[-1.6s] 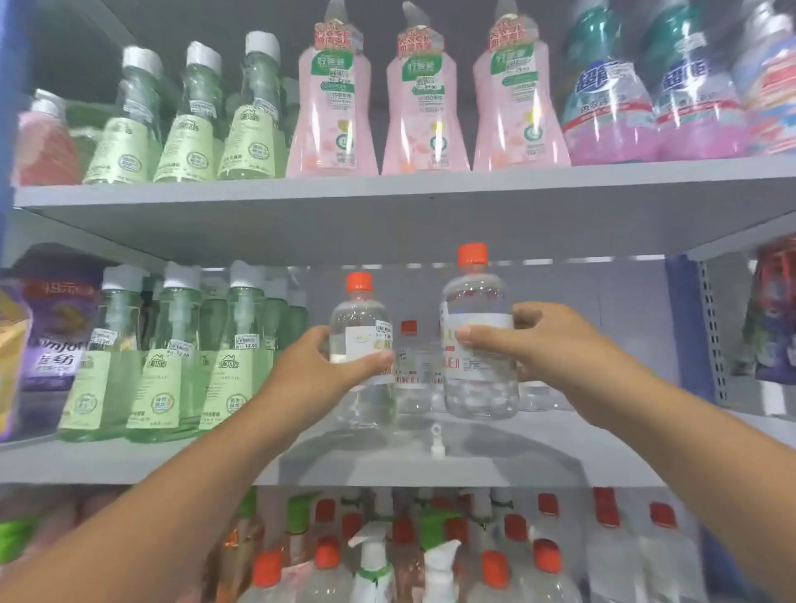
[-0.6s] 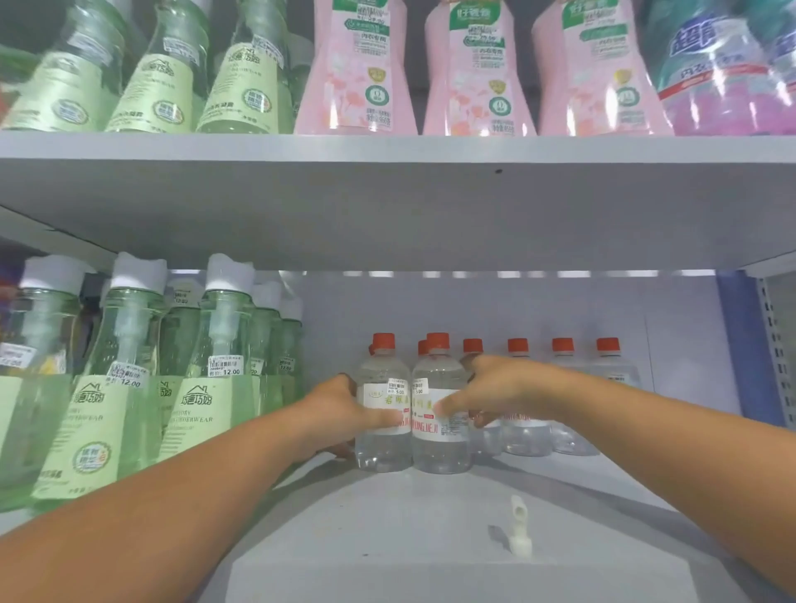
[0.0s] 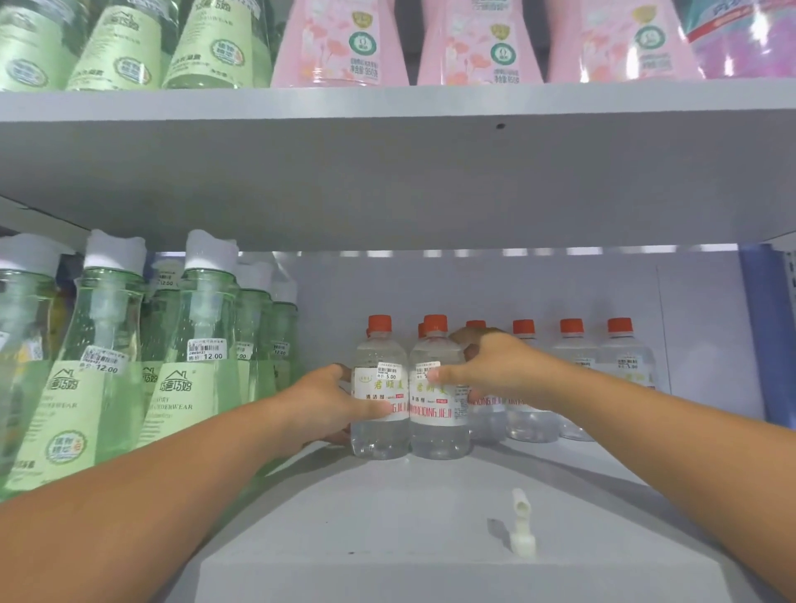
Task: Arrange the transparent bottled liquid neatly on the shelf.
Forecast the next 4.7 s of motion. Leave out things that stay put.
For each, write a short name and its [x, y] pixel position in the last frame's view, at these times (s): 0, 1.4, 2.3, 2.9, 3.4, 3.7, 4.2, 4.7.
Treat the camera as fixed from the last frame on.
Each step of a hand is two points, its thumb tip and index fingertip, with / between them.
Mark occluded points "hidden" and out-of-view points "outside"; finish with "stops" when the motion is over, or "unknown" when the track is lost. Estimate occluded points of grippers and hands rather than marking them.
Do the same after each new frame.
clear bottle with red cap: outside outside outside outside outside [660, 365] [536, 396] [506, 389]
clear bottle with red cap: outside outside outside outside outside outside [627, 394] [567, 387]
left hand: [392, 413]/[368, 388] [410, 404]/[363, 402] outside outside unknown
right hand: [427, 371]/[440, 342] [488, 386]/[501, 387] outside outside unknown

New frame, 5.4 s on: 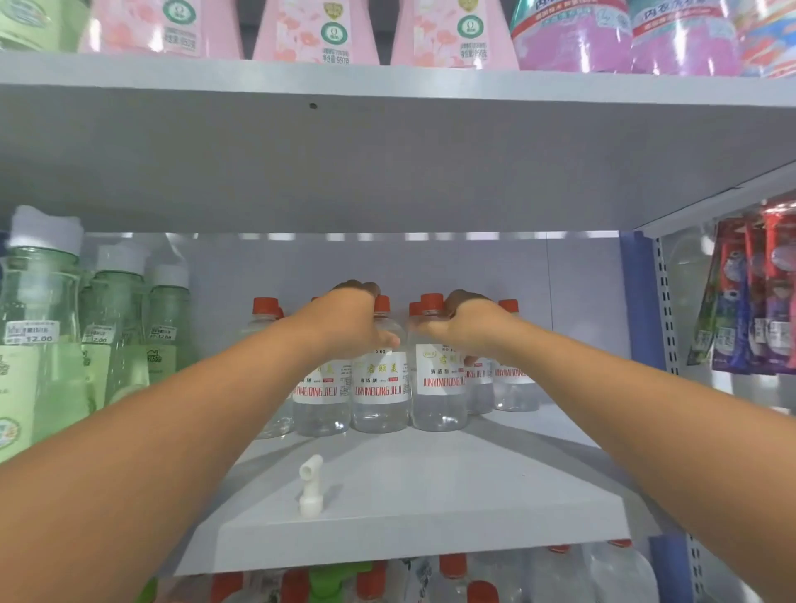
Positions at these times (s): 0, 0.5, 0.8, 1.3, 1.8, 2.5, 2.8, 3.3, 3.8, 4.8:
clear bottle with red cap: [381, 367] [379, 367] [380, 367] [378, 346] stops
clear bottle with red cap: [483, 594] [483, 594] [483, 594] [483, 594] [483, 594] outside outside outside [539, 358] [485, 362]
clear bottle with red cap: [622, 576] [622, 576] [622, 576] [622, 576] [622, 576] outside outside outside [654, 352] [560, 361]
left hand: [398, 337]/[376, 296] [398, 326]/[381, 287] [398, 328]/[380, 288] [389, 318]/[366, 298] outside outside outside outside [630, 371]/[545, 351] [532, 339]/[469, 291]
right hand: [403, 320]/[433, 327] [410, 324]/[435, 327] [419, 319]/[433, 324] [484, 298]/[482, 321] outside outside outside outside [678, 362]/[672, 332] [559, 378]/[557, 355]

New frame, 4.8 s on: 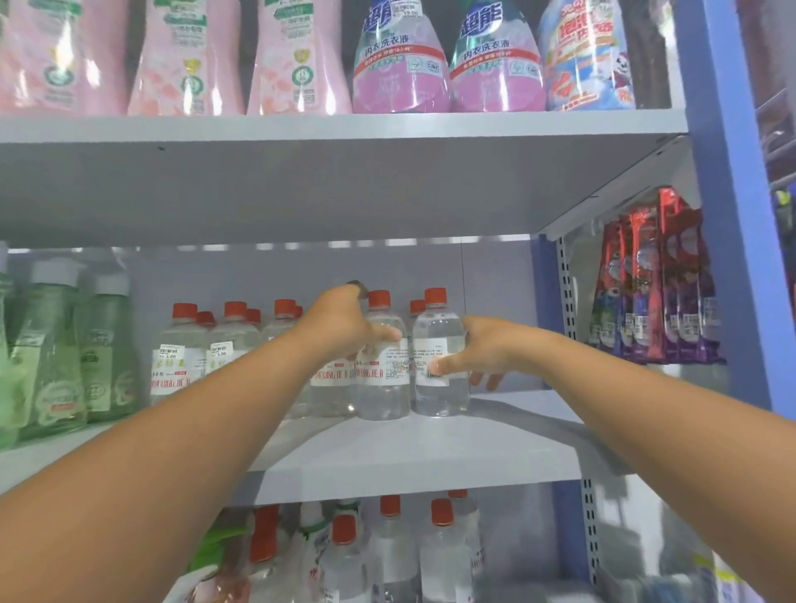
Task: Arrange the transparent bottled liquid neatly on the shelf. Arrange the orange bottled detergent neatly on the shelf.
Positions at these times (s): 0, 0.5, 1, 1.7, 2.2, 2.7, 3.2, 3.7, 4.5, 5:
left hand: [406, 335]/[365, 293] [406, 325]/[378, 311] [403, 315]/[382, 302] [396, 308]/[387, 295] [398, 309]/[384, 281] [261, 415]/[249, 356] outside outside outside outside
right hand: [428, 369]/[435, 349] [414, 292]/[440, 309] [417, 299]/[425, 308] [416, 300]/[422, 305] [418, 303]/[422, 308] [362, 354]/[366, 324] outside outside outside/[449, 598] outside/[256, 598]

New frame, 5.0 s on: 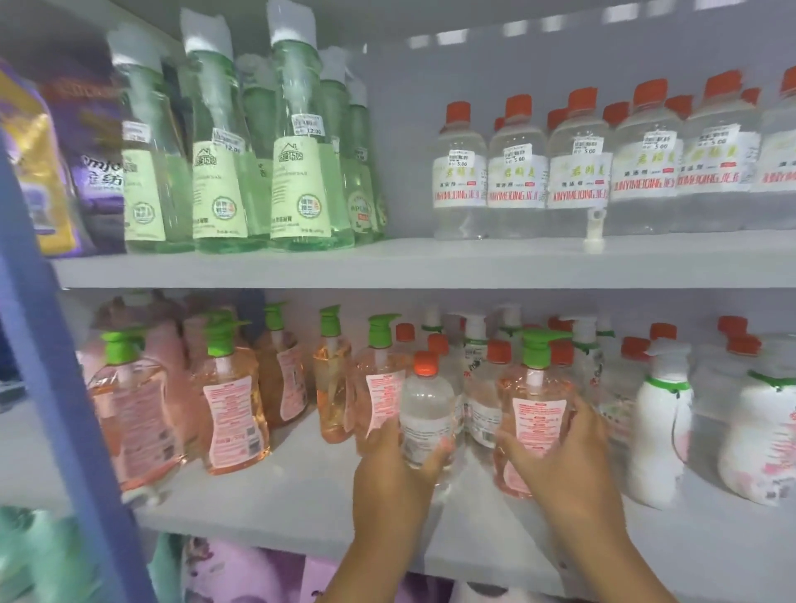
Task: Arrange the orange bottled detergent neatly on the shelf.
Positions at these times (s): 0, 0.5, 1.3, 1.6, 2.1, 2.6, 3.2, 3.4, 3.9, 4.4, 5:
clear bottle with red cap: [427, 420] [451, 423] stops
orange soap bottle with green pump: [535, 420] [383, 430] [399, 405] [417, 401] stops
orange soap bottle with green pump: [229, 403] [229, 396] [330, 407] [342, 401] [342, 401] [342, 401] [342, 401] [342, 401] [342, 401] [342, 401] [323, 402]
orange soap bottle with green pump: hidden [102, 359] [102, 359] [102, 359] [246, 367] [263, 370] [302, 377] [302, 377] [302, 377] [302, 377] [266, 377]
orange soap bottle with green pump: [281, 369] [281, 369] [281, 369] [281, 369] [281, 369] [281, 369] [333, 338] [326, 342] [287, 349] [280, 347] [261, 330]
left hand: [451, 440]/[418, 415] [250, 422]/[211, 391] [338, 436]/[321, 391] [270, 386]/[252, 365] [307, 388]/[291, 381] [299, 390]/[276, 390] [321, 357]/[326, 352] [325, 348]/[332, 353] [279, 366]/[281, 363] [279, 360]/[272, 354] [277, 391]/[268, 380]
right hand: [496, 435]/[561, 391] [340, 463]/[382, 426] [374, 424]/[424, 381] [400, 428]/[447, 382] [332, 411]/[361, 363] [320, 424]/[366, 365] [329, 435]/[370, 370] [316, 436]/[371, 370] [318, 431]/[364, 366] [320, 435]/[359, 365] [291, 425]/[354, 376]

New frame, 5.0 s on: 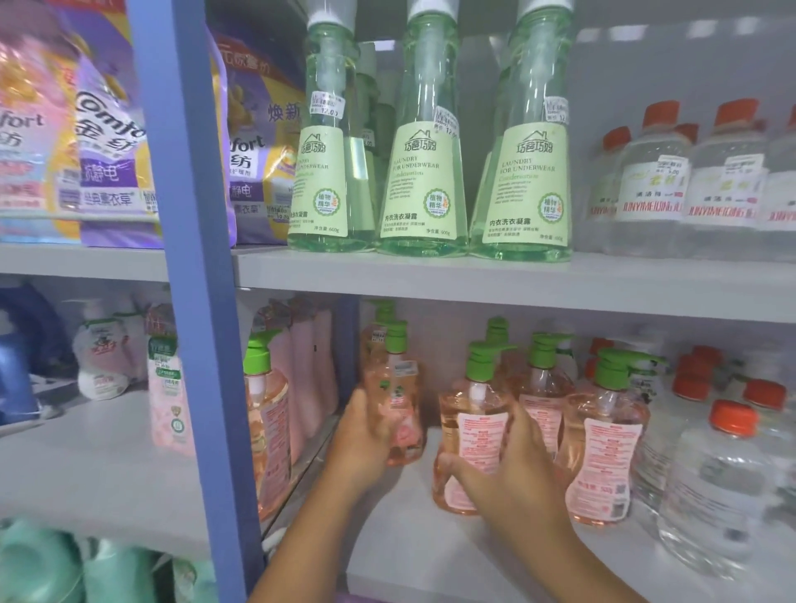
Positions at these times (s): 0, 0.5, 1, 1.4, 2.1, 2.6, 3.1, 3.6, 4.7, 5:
orange soap bottle with green pump: [603, 441] [603, 441] [603, 441] [603, 441] [603, 441] [604, 442] [503, 437] [454, 396] [431, 381] [431, 381]
orange soap bottle with green pump: [474, 433] [442, 381] [448, 376] [438, 374] [433, 372] [443, 372] [443, 372] hidden hidden hidden
orange soap bottle with green pump: [394, 398] [370, 377] [374, 374] [375, 374] [375, 374] [385, 373] [385, 373] hidden hidden hidden
orange soap bottle with green pump: [498, 354] [498, 354] [498, 354] [498, 354] [498, 354] [498, 354] [498, 354] [498, 354] [498, 354] [501, 380]
orange soap bottle with green pump: [542, 404] [542, 404] [542, 404] [542, 404] [542, 404] [549, 417] [423, 421] [391, 409] [376, 394] [376, 394]
left hand: [397, 413]/[386, 399] [389, 398]/[385, 407] [383, 408]/[369, 409] [378, 409]/[366, 414] [376, 406]/[370, 411] [546, 448]/[529, 424] [452, 456]/[398, 409] [416, 435]/[372, 382] [360, 451]/[351, 433] [205, 434]/[206, 415]
right hand: [439, 459]/[499, 403] [417, 395]/[442, 400] [422, 405]/[431, 419] [430, 386]/[455, 375] [433, 392]/[433, 388] [573, 457]/[639, 415] [481, 460]/[502, 396] [438, 426]/[453, 416] [510, 319]/[532, 315] [488, 335]/[512, 331]

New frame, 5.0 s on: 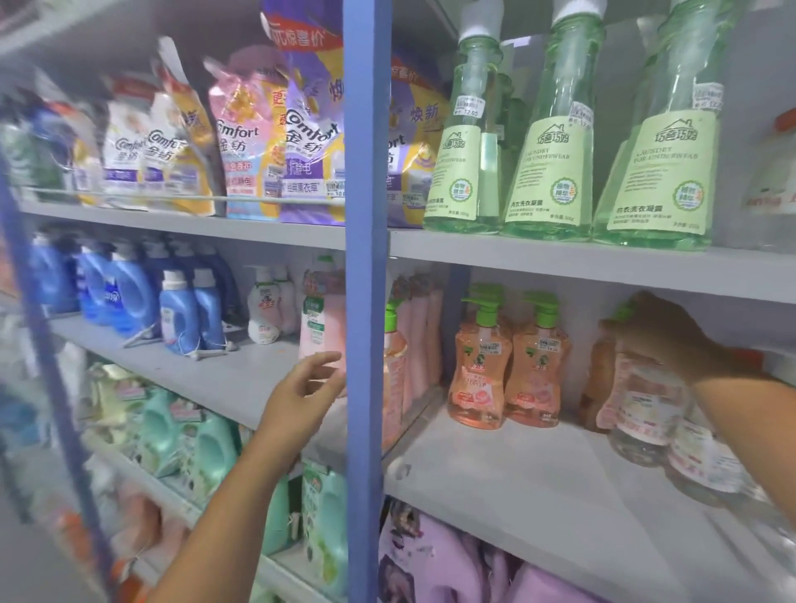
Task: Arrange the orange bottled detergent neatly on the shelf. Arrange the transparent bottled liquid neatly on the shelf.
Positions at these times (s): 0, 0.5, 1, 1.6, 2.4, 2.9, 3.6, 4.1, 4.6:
orange soap bottle with green pump: [609, 373] [586, 378] [565, 402] [561, 393] [532, 383] stops
orange soap bottle with green pump: [393, 373] [319, 378] [430, 457] [482, 400] [470, 377] [469, 378] [466, 380] stops
left hand: [346, 371]/[347, 357] [334, 383]/[328, 365] [449, 502]/[436, 410] [508, 435]/[471, 375] [492, 408]/[466, 372] [495, 407]/[474, 370] [490, 400]/[464, 359] [679, 459]/[656, 428] [776, 449]/[698, 407]
right hand: [600, 327]/[628, 326] [603, 311]/[602, 304] [582, 338]/[582, 317] [550, 413]/[565, 400] [524, 410]/[536, 401] [529, 413]/[544, 406] [529, 421]/[539, 405] outside outside

